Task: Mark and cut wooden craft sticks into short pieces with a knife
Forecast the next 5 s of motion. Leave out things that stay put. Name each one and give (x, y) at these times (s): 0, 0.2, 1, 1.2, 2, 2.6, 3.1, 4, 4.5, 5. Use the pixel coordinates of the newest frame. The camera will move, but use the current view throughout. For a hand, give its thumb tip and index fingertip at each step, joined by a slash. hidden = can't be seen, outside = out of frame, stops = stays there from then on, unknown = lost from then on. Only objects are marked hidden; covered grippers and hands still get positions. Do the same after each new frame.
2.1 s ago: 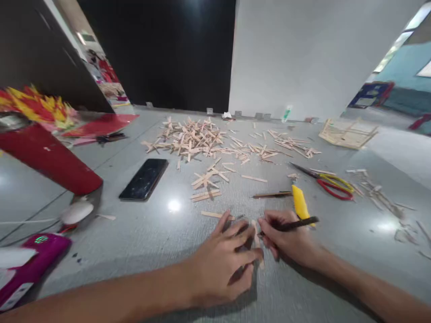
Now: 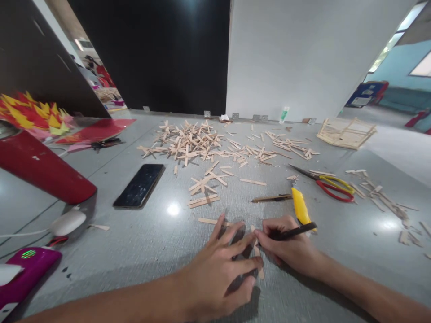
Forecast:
left hand: (251, 281)/(263, 268) (250, 281)/(264, 268) (252, 280)/(263, 267) (251, 277)/(264, 269) (253, 272)/(262, 266) stops

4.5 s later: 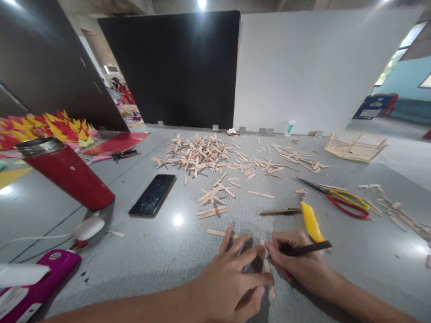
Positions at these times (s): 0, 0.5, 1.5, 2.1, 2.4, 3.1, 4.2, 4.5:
right hand: (262, 244)/(282, 266) (263, 244)/(285, 264) (264, 245)/(288, 259) (265, 246)/(288, 259) (265, 248)/(288, 259) (263, 244)/(285, 263) (264, 248)/(287, 261) (262, 248)/(288, 261)

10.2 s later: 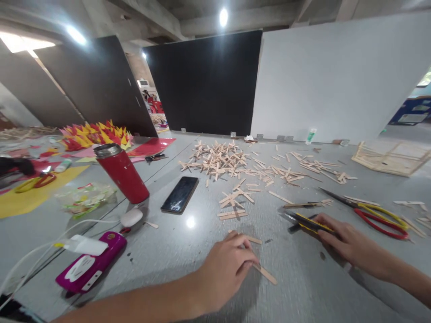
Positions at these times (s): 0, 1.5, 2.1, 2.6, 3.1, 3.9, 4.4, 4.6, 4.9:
yellow utility knife: hidden (314, 236) (292, 266) (326, 227) (338, 243) (324, 269) (325, 267) (325, 264) (323, 261)
wooden craft stick: (264, 272) (255, 261) (259, 261) (260, 250) (267, 266) (269, 261) stops
left hand: (247, 263)/(260, 271) (247, 317)/(266, 276) (254, 306)/(266, 273) (246, 279)/(263, 259) (263, 290)/(275, 282) (264, 291)/(275, 269) (263, 286)/(271, 263) (267, 295)/(271, 267) (274, 313)/(281, 272)

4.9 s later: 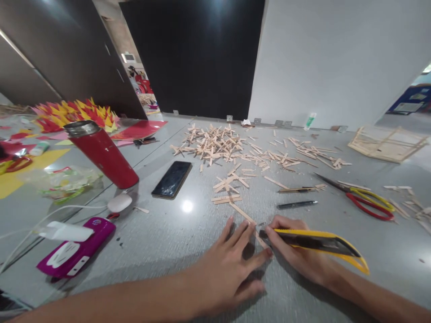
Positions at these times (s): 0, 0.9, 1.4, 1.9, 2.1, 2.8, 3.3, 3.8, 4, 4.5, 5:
yellow utility knife: (315, 242) (316, 254) (321, 263) (319, 251) (319, 244) (318, 252) (321, 264) (321, 254) (319, 254) (318, 251) (320, 264)
left hand: (265, 289)/(273, 253) (244, 269)/(271, 245) (249, 266)/(272, 244) (250, 267)/(272, 245) (250, 267)/(271, 245) (248, 265)/(270, 244) (249, 266)/(272, 244) (251, 265)/(270, 243) (251, 267)/(271, 243) (251, 266)/(271, 242) (250, 266)/(271, 246)

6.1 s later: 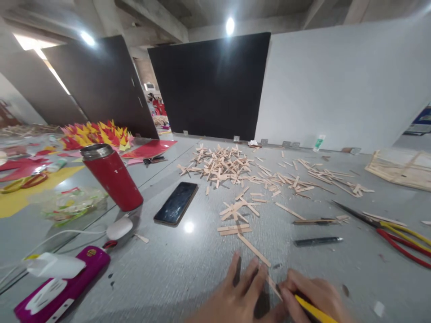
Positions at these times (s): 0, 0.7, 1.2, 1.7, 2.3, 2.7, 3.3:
yellow utility knife: hidden hidden (310, 320) (355, 309) (349, 302) (349, 305) outside
left hand: (267, 322)/(285, 299) (267, 312)/(280, 290) outside/(281, 293) outside/(286, 297) outside/(286, 298) outside/(288, 297) (252, 319)/(285, 295)

